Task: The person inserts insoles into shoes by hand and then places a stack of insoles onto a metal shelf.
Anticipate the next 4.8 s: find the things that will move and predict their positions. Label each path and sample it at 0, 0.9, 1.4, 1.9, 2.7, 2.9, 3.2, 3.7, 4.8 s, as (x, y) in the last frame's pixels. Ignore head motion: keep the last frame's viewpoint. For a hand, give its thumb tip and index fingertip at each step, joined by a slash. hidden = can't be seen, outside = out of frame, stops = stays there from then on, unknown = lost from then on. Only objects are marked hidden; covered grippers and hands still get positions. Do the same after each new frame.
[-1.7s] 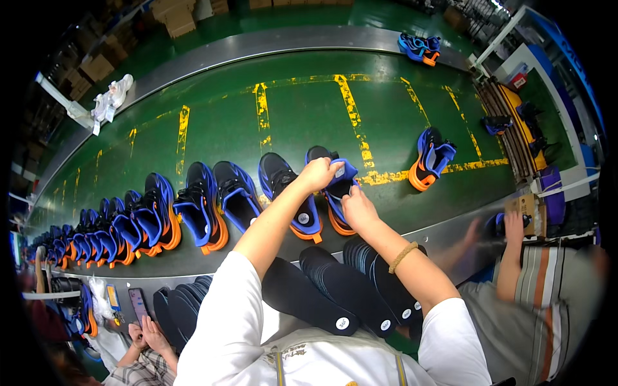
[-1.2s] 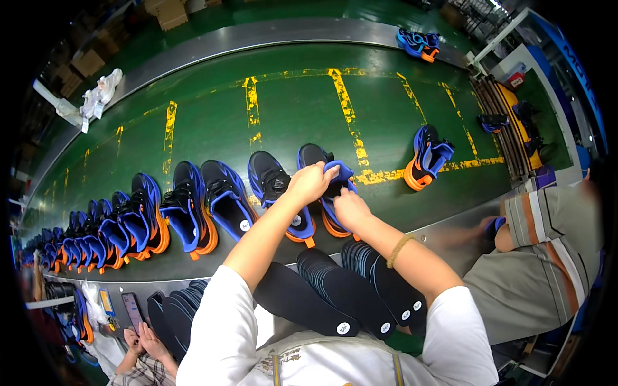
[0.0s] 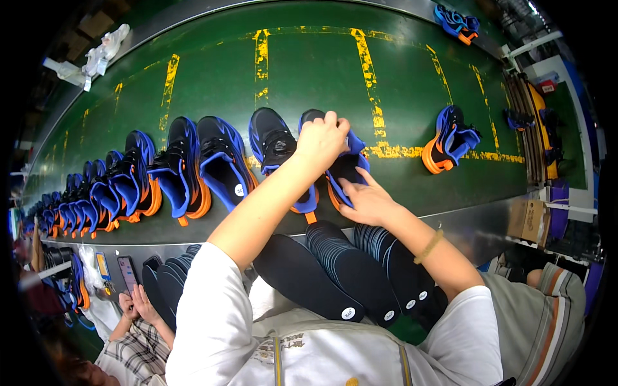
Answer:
black, blue and orange sneaker: (333, 164) (321, 156) (314, 145) stops
black, blue and orange sneaker: (450, 140) (439, 144) (371, 157) (371, 162) (371, 160) (369, 160) (373, 162) (371, 162) (356, 160)
black insole with blue underside: (344, 171) (339, 169) (330, 158) stops
black insole with blue underside: hidden hidden (366, 272) (435, 252) (379, 164) (379, 167) (382, 169) (377, 168) hidden
left hand: (345, 146)/(339, 124) (336, 143)/(341, 125) (390, 146)/(378, 125) (389, 130)/(373, 140) (391, 136)/(371, 144) (393, 137)/(371, 144) (394, 140)/(374, 148) (393, 140)/(373, 149) (393, 152)/(381, 138)
right hand: (344, 211)/(348, 198) (424, 166)/(427, 160) (374, 309)/(384, 285) (438, 287)/(440, 281) (386, 181)/(387, 179) (386, 185)/(391, 178) (390, 189)/(392, 186) (379, 184)/(383, 182) (383, 181)/(374, 175)

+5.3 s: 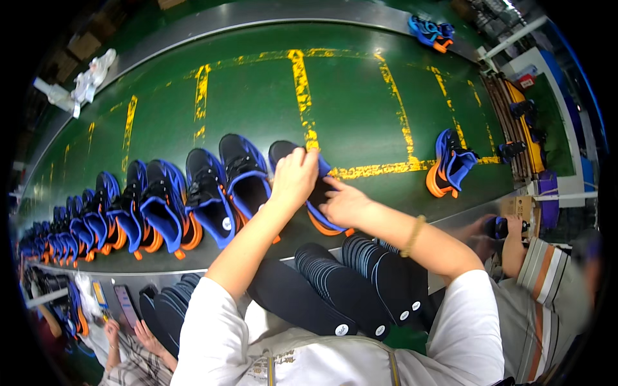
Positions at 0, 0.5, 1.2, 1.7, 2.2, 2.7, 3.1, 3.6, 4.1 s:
black, blue and orange sneaker: (451, 163) (451, 163) (446, 167) (365, 176) (366, 171) (382, 181) stops
black insole with blue underside: (320, 195) (332, 213) (329, 193) (329, 193) (329, 193) hidden hidden hidden hidden
black insole with blue underside: hidden hidden hidden (377, 293) (407, 277) (401, 207) (390, 189) (380, 185) (377, 187)
left hand: (315, 165)/(311, 153) (323, 202)/(326, 195) (278, 178)/(276, 187) (337, 163)/(317, 176) (382, 147)/(365, 144) (396, 154)/(379, 158) (397, 158)/(378, 162) (394, 158)/(373, 169) (391, 160)/(373, 169)
right hand: (329, 218)/(331, 212) (354, 248)/(356, 239) (440, 180)/(445, 178) (380, 297)/(386, 278) (428, 311)/(433, 301) (409, 207)/(409, 209) (397, 206)/(401, 201) (383, 196)/(383, 195) (380, 203)/(381, 201)

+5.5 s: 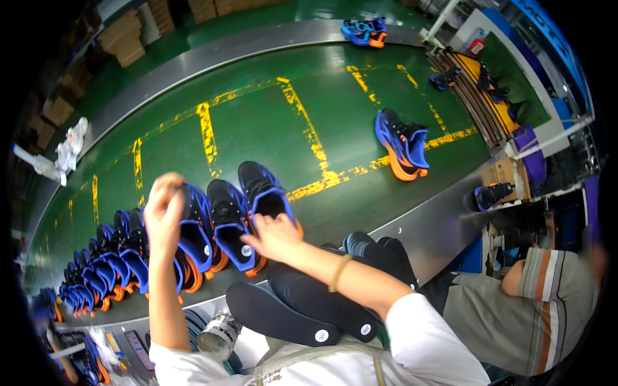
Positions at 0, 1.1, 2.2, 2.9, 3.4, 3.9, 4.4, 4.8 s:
black, blue and orange sneaker: (233, 227) (430, 242) (460, 215) stops
black, blue and orange sneaker: (267, 199) (449, 212) (453, 150) (327, 159) stops
black, blue and orange sneaker: (403, 145) (403, 145) (403, 145) (289, 170) (291, 180) (301, 199) stops
black insole with blue underside: (238, 242) (446, 254) hidden hidden hidden hidden hidden hidden
black insole with blue underside: hidden hidden hidden (308, 302) (313, 301) (332, 206) (310, 197) (318, 203)
left hand: (178, 195)/(180, 201) (231, 328)/(225, 331) (236, 336)/(233, 335) (302, 178)/(281, 143) (276, 151)/(272, 158) (292, 172)/(291, 185) (293, 173)/(291, 181) (303, 179)/(294, 177)
right hand: (254, 237)/(263, 222) (448, 241)/(452, 235) (457, 176)/(461, 175) (348, 234)/(344, 221) (343, 331)/(351, 310) (363, 218)/(364, 217) (324, 214)/(324, 205) (348, 214)/(346, 209)

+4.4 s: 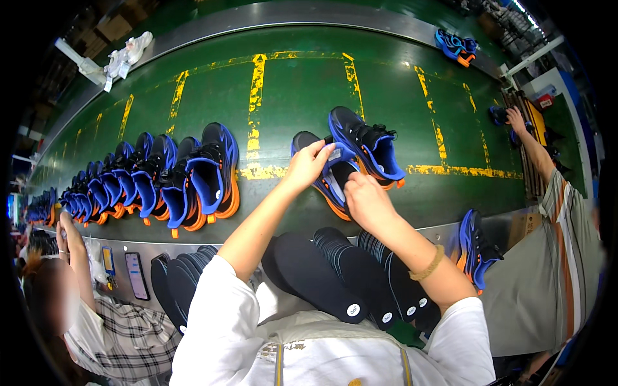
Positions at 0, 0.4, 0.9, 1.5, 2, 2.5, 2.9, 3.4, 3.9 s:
black, blue and orange sneaker: (327, 177) (331, 175) (330, 177) (335, 177) (330, 179) (331, 177) (330, 181) (331, 161) (338, 155)
black insole with blue underside: (341, 177) (347, 185) (339, 178) (343, 179) (339, 182) (344, 191) (346, 195) (340, 166) (341, 166)
left hand: (333, 147)/(328, 154) (340, 156)/(331, 152) (335, 151)/(330, 153) (337, 152)/(333, 156) (333, 154)/(331, 155) (337, 165)/(333, 147) (339, 180)/(338, 169) (317, 139)/(318, 132) (312, 132)/(312, 128)
right hand: (349, 198)/(352, 189) (371, 207)/(372, 202) (341, 190)/(344, 184) (345, 195)/(346, 193) (345, 197)/(349, 193) (356, 212)/(357, 207) (368, 228)/(370, 217) (400, 186)/(403, 170) (497, 205)/(502, 202)

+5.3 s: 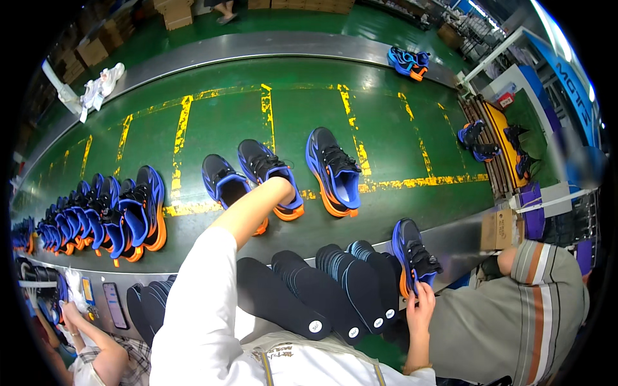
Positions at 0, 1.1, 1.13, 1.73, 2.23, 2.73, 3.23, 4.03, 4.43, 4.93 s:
black, blue and orange sneaker: (414, 258) (435, 254) stops
black, blue and orange sneaker: (333, 173) (331, 178) (327, 179) (324, 188) (348, 187) stops
left hand: (274, 199)/(269, 198) (334, 149)/(318, 141) (332, 150)/(316, 141) (323, 158)/(310, 147) (353, 158)/(345, 155) (349, 172)/(343, 159) (350, 173)/(348, 165) (219, 167)/(214, 162) (278, 175)/(263, 155) (269, 163)/(265, 142)
right hand: (411, 293)/(419, 283) (319, 334)/(316, 314) (319, 335)/(316, 316) (326, 332)/(318, 307) (315, 327)/(316, 308) (319, 323)/(320, 308) (326, 318)/(328, 304) (337, 313)/(340, 300) (341, 310)/(345, 299) (356, 302)/(354, 289)

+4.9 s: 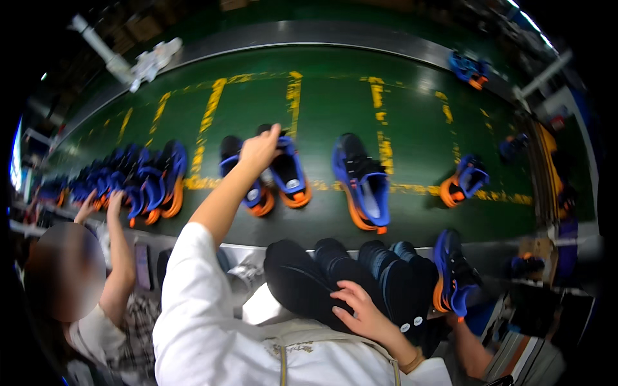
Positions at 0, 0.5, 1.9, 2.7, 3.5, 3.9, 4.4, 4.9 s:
black, blue and orange sneaker: (464, 181) (463, 179) (420, 184) stops
stack of black insoles: (323, 286) (323, 286) (323, 286) (323, 286) (353, 274) (355, 278) (361, 277) (349, 282)
left hand: (278, 151)/(275, 129) (232, 183)/(226, 203) (249, 278)/(249, 280) (369, 377)/(382, 369) (336, 246)/(316, 239) (326, 250)/(307, 235) (330, 274)/(307, 267) (310, 287)/(331, 272)
right hand: (337, 309)/(338, 294) (449, 194)/(463, 188) (391, 293)/(400, 267) (411, 326)/(419, 314) (410, 315)/(399, 301) (403, 322)/(397, 306) (414, 289)/(397, 284) (394, 287)/(379, 280)

